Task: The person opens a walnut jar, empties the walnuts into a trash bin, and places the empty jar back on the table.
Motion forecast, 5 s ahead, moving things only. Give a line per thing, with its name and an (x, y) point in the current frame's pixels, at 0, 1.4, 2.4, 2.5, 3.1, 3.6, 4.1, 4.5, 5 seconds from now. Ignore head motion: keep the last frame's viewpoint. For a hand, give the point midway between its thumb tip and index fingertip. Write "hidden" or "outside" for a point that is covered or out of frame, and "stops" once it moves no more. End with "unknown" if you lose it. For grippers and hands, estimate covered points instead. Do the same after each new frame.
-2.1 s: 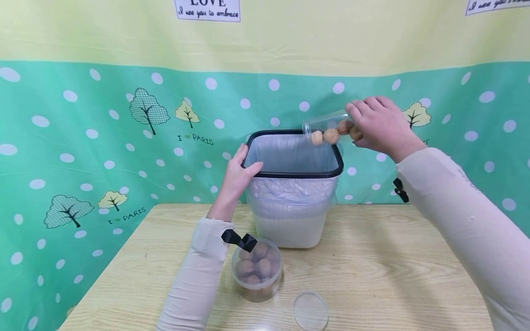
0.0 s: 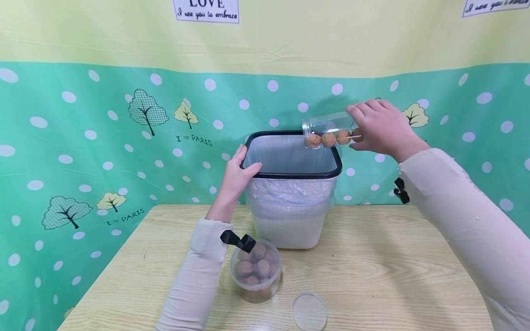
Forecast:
bunch of brown walnuts: (333, 139) (323, 143) (328, 143) (328, 142) (328, 142) (322, 144) (315, 146) stops

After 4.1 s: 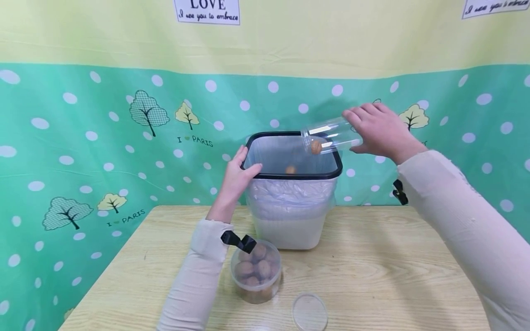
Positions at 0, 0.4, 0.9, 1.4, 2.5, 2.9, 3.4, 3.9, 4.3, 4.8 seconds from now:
tall clear plastic jar: (336, 132) (335, 133) (335, 131) (333, 130) (333, 132) (334, 131) (333, 124) (336, 122) (347, 116) (370, 118)
right hand: (348, 133) (346, 133) (346, 131) (344, 129) (344, 131) (345, 128) (341, 117) (345, 121) (354, 123) (372, 129)

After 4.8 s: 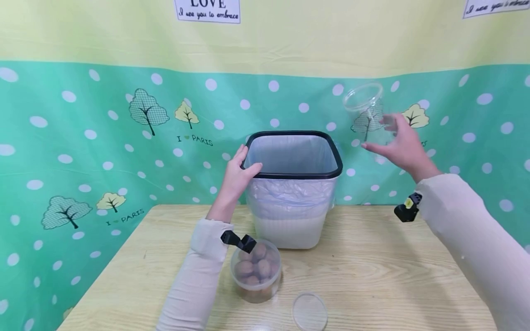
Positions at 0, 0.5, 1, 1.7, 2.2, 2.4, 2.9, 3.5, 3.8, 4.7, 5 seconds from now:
tall clear plastic jar: (370, 118) (386, 150) (390, 176) (365, 202) (359, 204) stops
right hand: (372, 129) (385, 153) (387, 180) (361, 204) (356, 207) (354, 208) (353, 209) (363, 211) (366, 216) (323, 250) (299, 256)

